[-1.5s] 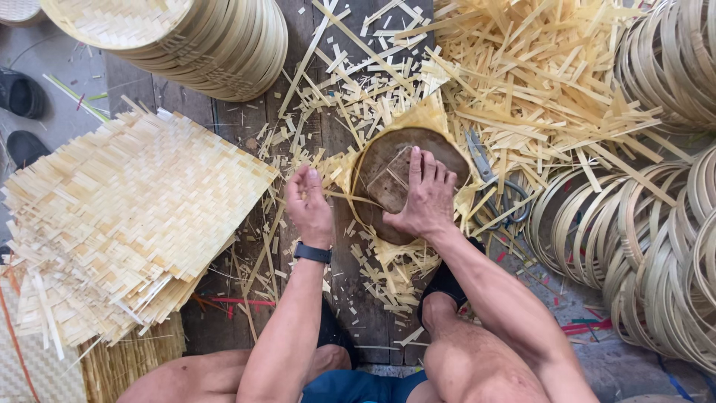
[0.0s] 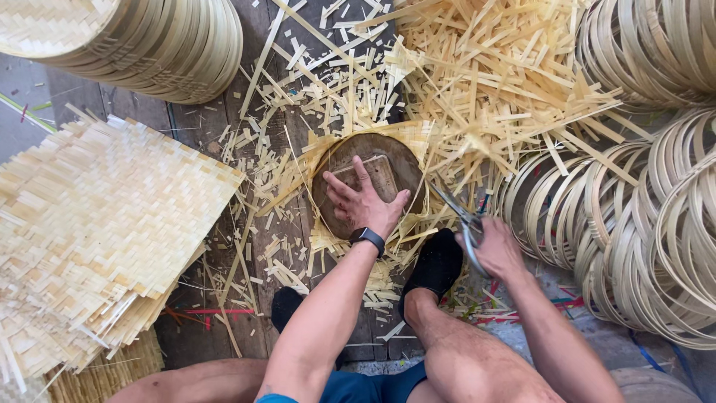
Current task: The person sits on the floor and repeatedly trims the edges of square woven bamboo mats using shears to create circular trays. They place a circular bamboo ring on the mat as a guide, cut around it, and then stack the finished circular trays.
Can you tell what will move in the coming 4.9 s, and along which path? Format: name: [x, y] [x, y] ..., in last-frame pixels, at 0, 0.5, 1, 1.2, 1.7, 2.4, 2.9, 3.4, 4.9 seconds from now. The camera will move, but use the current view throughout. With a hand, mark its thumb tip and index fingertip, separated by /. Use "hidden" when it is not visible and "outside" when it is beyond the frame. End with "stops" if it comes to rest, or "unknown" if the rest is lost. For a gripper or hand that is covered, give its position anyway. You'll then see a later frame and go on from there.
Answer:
round wooden mold block: [368, 185] [368, 187] [368, 192] [370, 191] [371, 195] [373, 199] [367, 201] [363, 206] [360, 211]
round woven bamboo tray: [368, 187] [368, 189] [367, 193] [370, 192] [371, 197] [373, 200] [367, 204] [363, 207] [360, 212]
metal shears: [464, 222] [443, 196] [430, 174] [450, 178] [447, 163] [433, 167] [420, 165] [426, 170] [432, 175]
left hand: [406, 194]/[352, 156] [406, 198]/[354, 156] [407, 209]/[364, 156] [404, 217]/[374, 157] [390, 233]/[386, 169] [380, 245]/[396, 182] [403, 206]/[351, 169] [388, 236]/[373, 174] [389, 226]/[327, 179]
right hand: [455, 236]/[480, 221] [444, 209]/[466, 201] [448, 185]/[467, 177] [465, 182]/[477, 184] [462, 185]/[485, 174] [457, 178]/[465, 168] [437, 174]/[454, 158] [444, 168]/[456, 166] [446, 176]/[457, 169]

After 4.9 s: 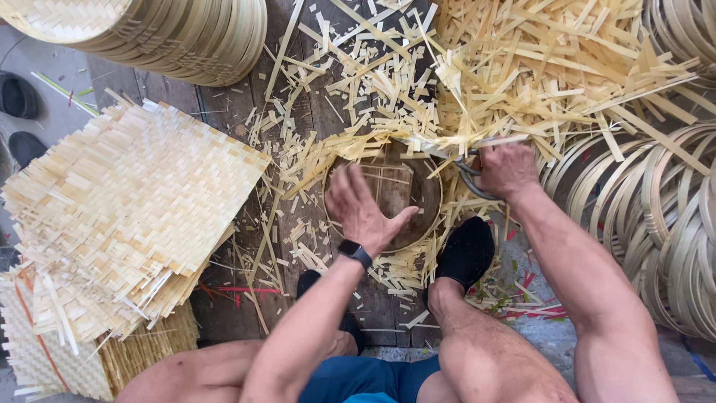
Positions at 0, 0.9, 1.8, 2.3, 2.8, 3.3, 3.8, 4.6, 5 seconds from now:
round wooden mold block: [383, 196] [383, 198] [382, 198] [385, 199] [394, 197] [394, 197] [390, 200] [392, 176] [396, 174]
round woven bamboo tray: [383, 197] [383, 199] [382, 198] [385, 199] [390, 198] [397, 197] [390, 200] [393, 175] [396, 173]
metal shears: [461, 160] [454, 160] [453, 163] [480, 134] [523, 111] stops
left hand: [412, 212]/[350, 162] [390, 240]/[379, 162] [411, 228]/[393, 170] [405, 239]/[403, 178] [386, 140]/[378, 139] [393, 133]/[387, 127] [344, 175]/[337, 173] [352, 215]/[353, 219] [354, 213]/[355, 217]
right hand: [476, 161]/[489, 154] [470, 160]/[481, 148] [464, 166]/[483, 149] [483, 142]/[500, 148] [449, 178]/[453, 170] [443, 177]/[449, 174] [443, 196]/[447, 192] stops

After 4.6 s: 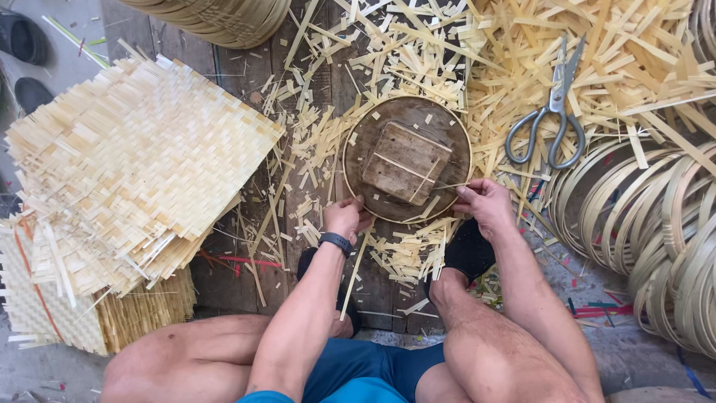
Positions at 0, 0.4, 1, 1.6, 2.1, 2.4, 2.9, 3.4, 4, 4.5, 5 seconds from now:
round wooden mold block: [406, 160] [410, 158] [394, 137] [452, 170] [441, 157] [415, 150] stops
round woven bamboo tray: [406, 159] [409, 156] [383, 144] [348, 113] [345, 127] [389, 152] [400, 148] [389, 44] outside outside outside
left hand: [359, 197]/[359, 200] [362, 195]/[362, 199] [360, 183]/[355, 174] [284, 128]/[302, 149] [252, 100]/[275, 106] [320, 106]/[332, 118] [480, 178]/[470, 149] [311, 119]/[323, 109] outside outside [229, 182]/[214, 172]
right hand: [459, 186]/[462, 185] [462, 184]/[465, 184] [384, 165]/[445, 97] [498, 177]/[457, 155] [475, 172]/[446, 171] [470, 198]/[470, 196] [462, 204]/[468, 211] [466, 200]/[467, 200] stops

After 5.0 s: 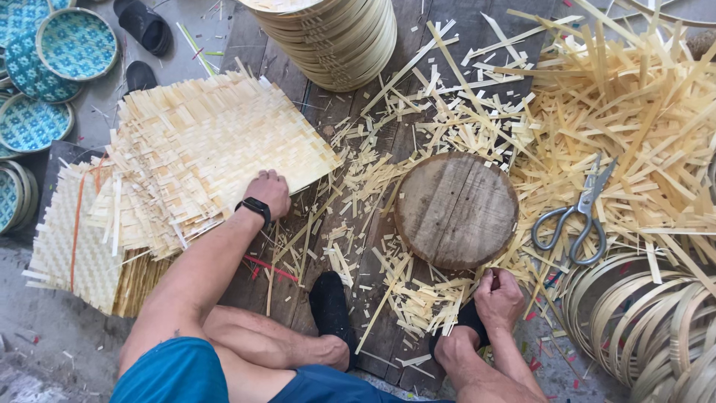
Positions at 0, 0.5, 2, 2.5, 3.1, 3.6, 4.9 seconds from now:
square woven bamboo mat: [224, 151] [430, 197] [455, 197] [451, 198] [465, 200] stops
thin bamboo ring: hidden hidden hidden outside outside hidden [527, 169]
left hand: [285, 192]/[276, 180] [397, 250]/[413, 233] [393, 199]/[389, 196] [391, 194]/[370, 180] [377, 179]/[352, 163] [455, 191]/[437, 156] [397, 138]/[406, 172]
right hand: [489, 271]/[491, 272] [521, 261]/[501, 255] [540, 247]/[556, 241] outside outside unknown

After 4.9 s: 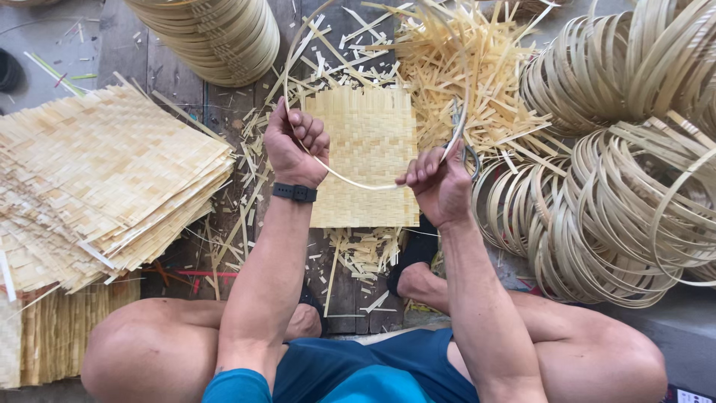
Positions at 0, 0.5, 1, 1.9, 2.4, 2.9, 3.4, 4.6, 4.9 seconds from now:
thin bamboo ring: [377, 92] [382, 116] [366, 96] [375, 135] [359, 148] [342, 169] [339, 169] [343, 176] [343, 168]
left hand: [277, 99]/[293, 123] [287, 105]/[301, 126] [269, 116]/[285, 142] [287, 116]/[301, 136] [283, 127]/[292, 135] [286, 165]/[283, 157] [288, 167]/[282, 162] [289, 175]/[284, 172] [298, 143]/[291, 135]
right hand: [465, 139]/[435, 167] [483, 133]/[450, 127] [438, 158]/[412, 177] [467, 127]/[454, 114] [421, 142]/[423, 131] [389, 162]/[392, 150] [388, 162]/[392, 154] [388, 165]/[392, 160] [340, 185]/[350, 152]

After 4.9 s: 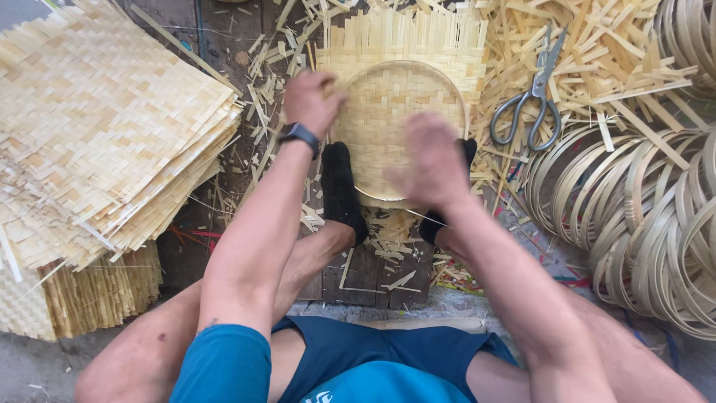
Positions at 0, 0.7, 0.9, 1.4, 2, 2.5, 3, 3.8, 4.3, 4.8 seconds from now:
square woven bamboo mat: [399, 114] [414, 107] [410, 106] [394, 132] [393, 139] [394, 142] [390, 150] [400, 141] [391, 126] [391, 129]
thin bamboo ring: [399, 130] [408, 126] [405, 123] [393, 138] [392, 143] [396, 146] [394, 151] [400, 142] [391, 128] hidden
left hand: [344, 103]/[336, 90] [400, 44]/[393, 53] [397, 41]/[393, 52] [396, 57]/[390, 65] [395, 61]/[383, 73] [333, 80]/[326, 80] [338, 107]/[335, 115] [318, 140]/[317, 148] [311, 99]/[326, 102] [300, 122]/[325, 122]
right hand: [396, 169]/[413, 126] [362, 174]/[359, 149] [364, 168]/[363, 143] [415, 58]/[419, 69] [442, 67]/[437, 91] [347, 75]/[366, 83] [340, 91]/[368, 92] [545, 214]/[556, 197] [476, 99]/[455, 123] [487, 124]/[460, 118]

